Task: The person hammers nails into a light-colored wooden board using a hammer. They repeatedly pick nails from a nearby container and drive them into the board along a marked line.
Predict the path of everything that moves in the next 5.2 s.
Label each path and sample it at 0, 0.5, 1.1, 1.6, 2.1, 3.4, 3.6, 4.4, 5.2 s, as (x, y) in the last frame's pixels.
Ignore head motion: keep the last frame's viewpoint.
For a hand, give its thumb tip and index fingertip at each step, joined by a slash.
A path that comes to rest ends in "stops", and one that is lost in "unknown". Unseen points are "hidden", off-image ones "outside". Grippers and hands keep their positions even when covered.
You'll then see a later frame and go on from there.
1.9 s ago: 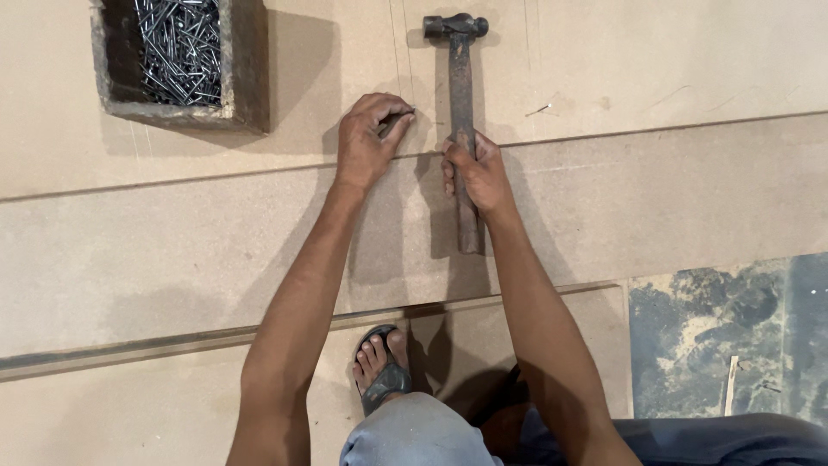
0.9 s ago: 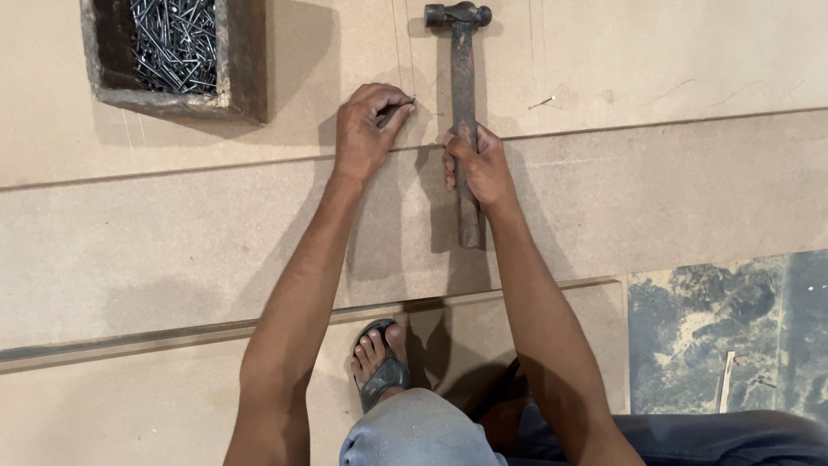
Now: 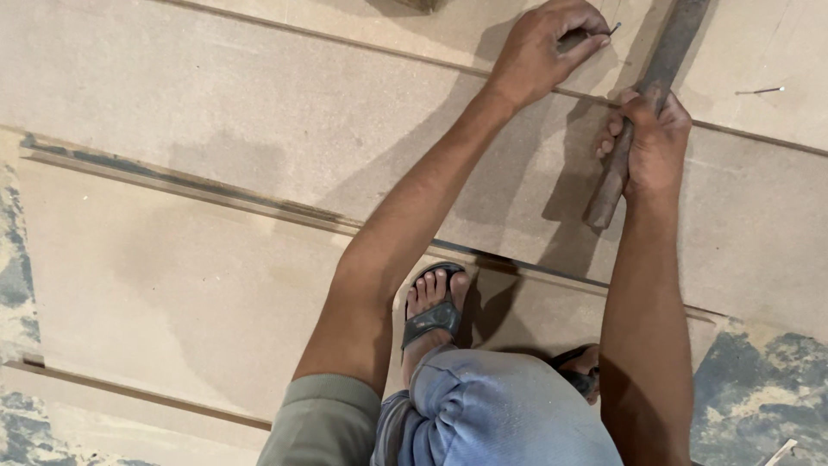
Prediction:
ball-peen hammer: (657, 84) (708, 97) (653, 119) (638, 102) stops
steel nail: (613, 28) outside (605, 6) (593, 16) (592, 27) (591, 35) stops
left hand: (606, 40)/(600, 31) (611, 2)/outside outside (586, 27)/(588, 18) (583, 37)/(588, 29) (585, 41)/(588, 32) stops
right hand: (626, 96)/(625, 97) (643, 154)/(639, 149) (616, 164)/(631, 138) (611, 128)/(622, 105) (610, 129)/(616, 108) stops

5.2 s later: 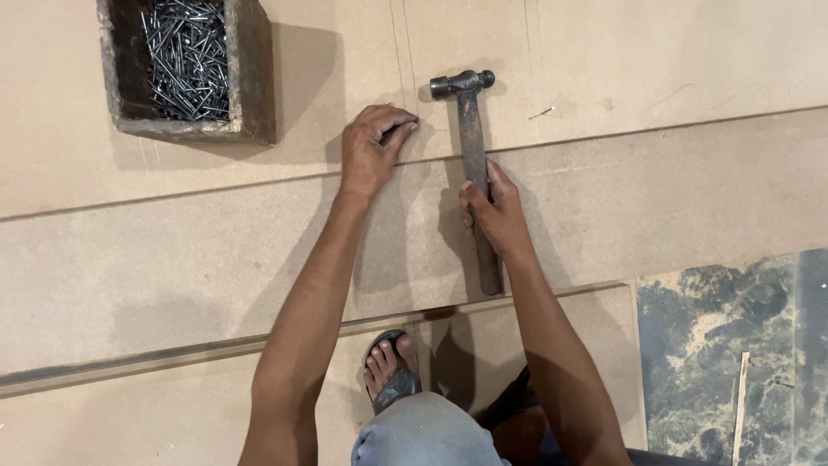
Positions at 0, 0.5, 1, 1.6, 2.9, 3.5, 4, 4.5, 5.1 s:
ball-peen hammer: (474, 159) (473, 159) (473, 158) (473, 158) (482, 140) (477, 155) (472, 156) (481, 143) (469, 156)
right hand: (464, 182)/(463, 164) (463, 183)/(462, 164) (463, 183)/(463, 163) (463, 184)/(463, 162) (507, 203)/(506, 145) (499, 207)/(498, 148) (495, 206)/(488, 147) (506, 203)/(506, 148) (494, 205)/(492, 152)

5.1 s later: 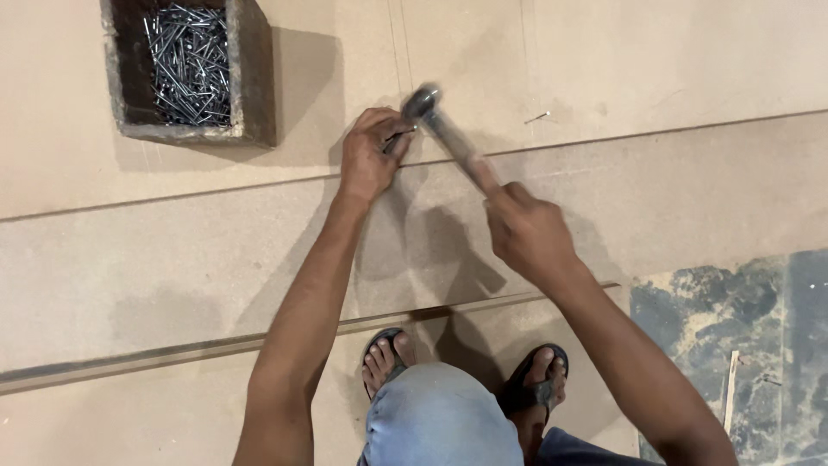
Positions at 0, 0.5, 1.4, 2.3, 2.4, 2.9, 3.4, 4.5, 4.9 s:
ball-peen hammer: (466, 155) (469, 154) (464, 160) (387, 78) (403, 69) (433, 65) (438, 52) (496, 11) (444, 71)
wooden box of nails: (188, 67) (188, 67) (188, 67) (205, 50) (194, 48) (131, 52) (128, 22) (163, 83) (157, 77)
steel nail: (413, 128) (411, 125) (406, 130) (614, 137) stops
left hand: (407, 142)/(407, 128) (404, 137)/(409, 124) (402, 139)/(406, 126) (282, 113)/(244, 95) (268, 105)/(225, 93) (204, 82)/(168, 95) (205, 61)/(168, 68) (183, 113)/(195, 88) (152, 76)/(147, 59)
right hand: (491, 204)/(488, 151) (488, 199)/(482, 145) (478, 202)/(478, 148) (381, 109)/(402, 66) (393, 100)/(421, 54) (418, 88)/(447, 49) (427, 82)/(455, 40) (480, 83)/(476, 87) (440, 123)/(446, 131)

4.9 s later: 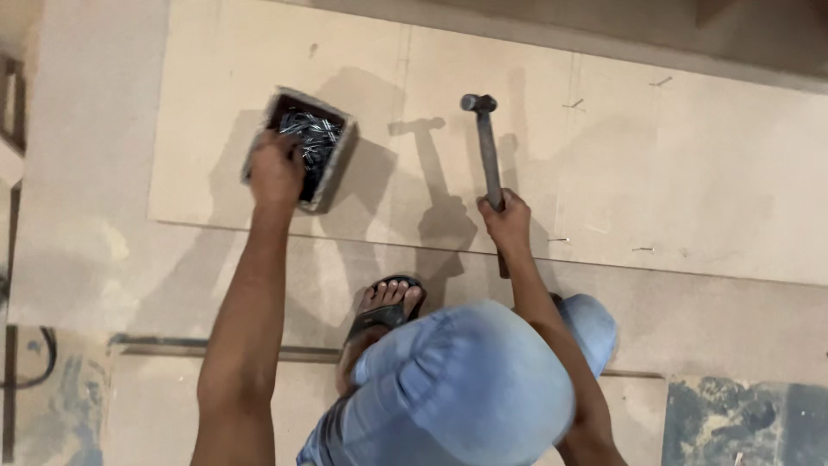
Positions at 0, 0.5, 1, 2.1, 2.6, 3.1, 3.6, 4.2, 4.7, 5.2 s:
ball-peen hammer: (490, 166) (489, 157) (492, 147) (487, 148) stops
wooden box of nails: (301, 149) (319, 127) stops
steel nail: hidden hidden (425, 151) (449, 109) stops
left hand: (297, 147)/(297, 137) (298, 125)/(299, 122) (417, 154)/(418, 150) (446, 113)/(444, 108) (447, 112)/(446, 106) (446, 115)/(445, 109) stops
right hand: (482, 200)/(486, 207) (484, 185)/(494, 190) (486, 172)/(497, 177) (481, 168)/(483, 176) stops

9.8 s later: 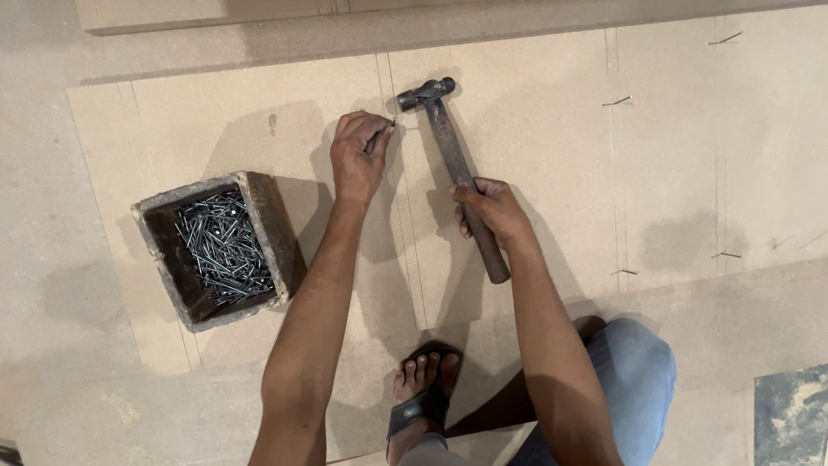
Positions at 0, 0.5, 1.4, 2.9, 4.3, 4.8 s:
right hand: (451, 190)/(456, 197) (451, 190)/(456, 196) (451, 191)/(456, 197) (451, 193)/(455, 199) (452, 192)/(455, 199) (476, 209)/(485, 195)

